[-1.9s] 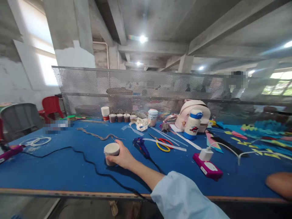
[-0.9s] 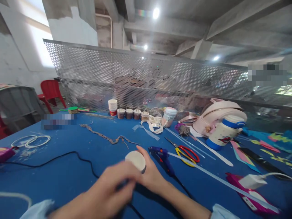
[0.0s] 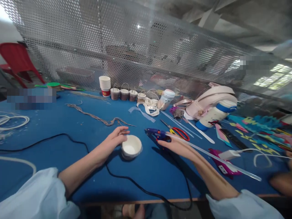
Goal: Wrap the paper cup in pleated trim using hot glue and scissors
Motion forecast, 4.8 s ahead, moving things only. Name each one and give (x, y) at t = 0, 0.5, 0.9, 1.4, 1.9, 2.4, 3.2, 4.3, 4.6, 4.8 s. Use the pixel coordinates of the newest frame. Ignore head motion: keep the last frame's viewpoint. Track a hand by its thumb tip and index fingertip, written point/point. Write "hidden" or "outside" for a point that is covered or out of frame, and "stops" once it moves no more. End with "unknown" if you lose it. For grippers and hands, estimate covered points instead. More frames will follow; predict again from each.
blue hot glue gun: (159, 135) (161, 130) (152, 144) (142, 160) (142, 161) (140, 159) (139, 157) (139, 158) (143, 160) (150, 161)
left hand: (126, 135)/(128, 129) (124, 142)/(129, 133) (126, 141)/(129, 133) (126, 138)/(129, 136) (127, 136)/(130, 137) (127, 138)/(129, 138) (127, 137)/(129, 138) (127, 138)/(129, 139) stops
right hand: (160, 141)/(160, 138) (153, 134)/(152, 135) (149, 151)/(149, 150) (147, 162)/(144, 164) (150, 164)/(145, 162) (147, 161)/(144, 160) (142, 158)/(145, 160) (144, 158)/(146, 160) (147, 162)/(148, 165) (153, 164)/(152, 167)

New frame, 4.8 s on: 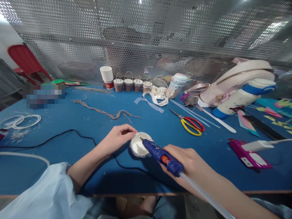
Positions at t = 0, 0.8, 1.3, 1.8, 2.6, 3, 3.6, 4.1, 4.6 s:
blue hot glue gun: (162, 157) (165, 152) (169, 151) (171, 146) (163, 116) (161, 117) (164, 121) stops
left hand: (137, 134)/(137, 135) (131, 139)/(133, 136) (134, 137)/(133, 137) (139, 139)/(136, 132) (129, 123)/(127, 123) (117, 121)/(117, 130) (129, 134)/(130, 128) (151, 152)/(142, 133) (146, 155)/(139, 137)
right hand: (165, 160)/(164, 163) (167, 157)/(163, 155) (169, 156)/(167, 155) (169, 152)/(172, 155) (161, 118)/(159, 121) (160, 120)/(160, 118) (174, 134)/(182, 136) (149, 137)/(138, 123) (140, 154)/(137, 132)

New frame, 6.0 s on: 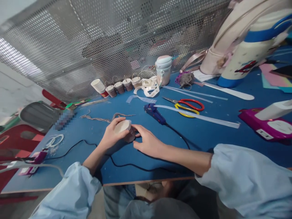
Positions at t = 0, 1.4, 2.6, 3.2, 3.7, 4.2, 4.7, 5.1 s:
yarn-wrapped paper cup: (125, 130) (132, 131) (137, 126) (141, 127) stops
left hand: (128, 130)/(125, 119) (127, 130)/(128, 117) (121, 118)/(124, 116) (127, 125)/(131, 126) (129, 126)/(133, 126) (127, 125)/(130, 127) (123, 121)/(124, 129) (123, 125)/(126, 120)
right hand: (134, 141)/(128, 128) (132, 141)/(131, 126) (135, 136)/(138, 122) (136, 134)/(139, 122) (136, 134)/(141, 123) (136, 134)/(139, 123) stops

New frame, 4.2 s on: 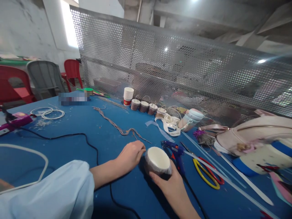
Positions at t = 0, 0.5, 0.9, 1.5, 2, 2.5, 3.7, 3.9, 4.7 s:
yarn-wrapped paper cup: (158, 162) (159, 162) (158, 160) (156, 162) (148, 161) (149, 162) (150, 158) (152, 163) (152, 162)
left hand: (143, 149)/(144, 153) (142, 143)/(138, 152) (136, 145)/(141, 142) (164, 168)/(154, 144) (157, 156)/(150, 143) (155, 154)/(151, 141) (158, 167)/(152, 144) (159, 175)/(155, 151) (160, 176)/(151, 152)
right hand: (152, 169)/(157, 157) (151, 169)/(157, 156) (151, 168)/(157, 155) (146, 174)/(153, 154) (155, 174)/(161, 148) (148, 177)/(152, 154) (163, 166)/(166, 146) (153, 173)/(158, 149) (152, 172)/(153, 154)

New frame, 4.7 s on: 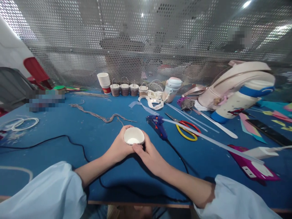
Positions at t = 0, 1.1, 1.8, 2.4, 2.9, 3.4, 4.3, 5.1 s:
red and yellow handled scissors: (186, 129) (186, 129) (186, 129) (186, 129) (186, 129) (186, 129) (180, 126) (186, 129)
left hand: (143, 146)/(134, 129) (136, 151)/(137, 134) (146, 145)/(136, 125) (143, 147)/(135, 128) (134, 155)/(131, 123) (142, 145)/(139, 131) (142, 147)/(134, 127) (136, 139)/(132, 124)
right hand: (133, 145)/(136, 130) (126, 148)/(134, 127) (129, 149)/(135, 127) (133, 155)/(138, 129) (131, 150)/(134, 129) (134, 154)/(134, 132) (180, 130)/(178, 127) (144, 148)/(142, 124)

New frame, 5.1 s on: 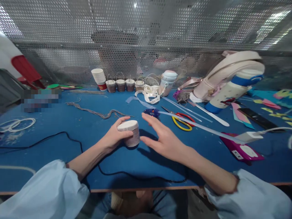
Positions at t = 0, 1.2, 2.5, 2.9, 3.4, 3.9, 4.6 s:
yarn-wrapped paper cup: (130, 133) (124, 131) (121, 139) (128, 139) (128, 137) (123, 131) (123, 129)
red and yellow handled scissors: (182, 120) (182, 120) (213, 152) (166, 137) (143, 130) (157, 133) (160, 149)
left hand: (134, 132)/(130, 118) (125, 119)/(125, 118) (116, 126)/(129, 117) (122, 124)/(131, 119) (127, 122)/(132, 120) (123, 120)/(126, 116) (119, 117)/(124, 113)
right hand: (142, 139)/(139, 117) (169, 138)/(163, 131) (201, 157)/(194, 143) (156, 142)/(154, 125) (133, 134)/(137, 118) (147, 140)/(147, 121) (154, 156)/(147, 147)

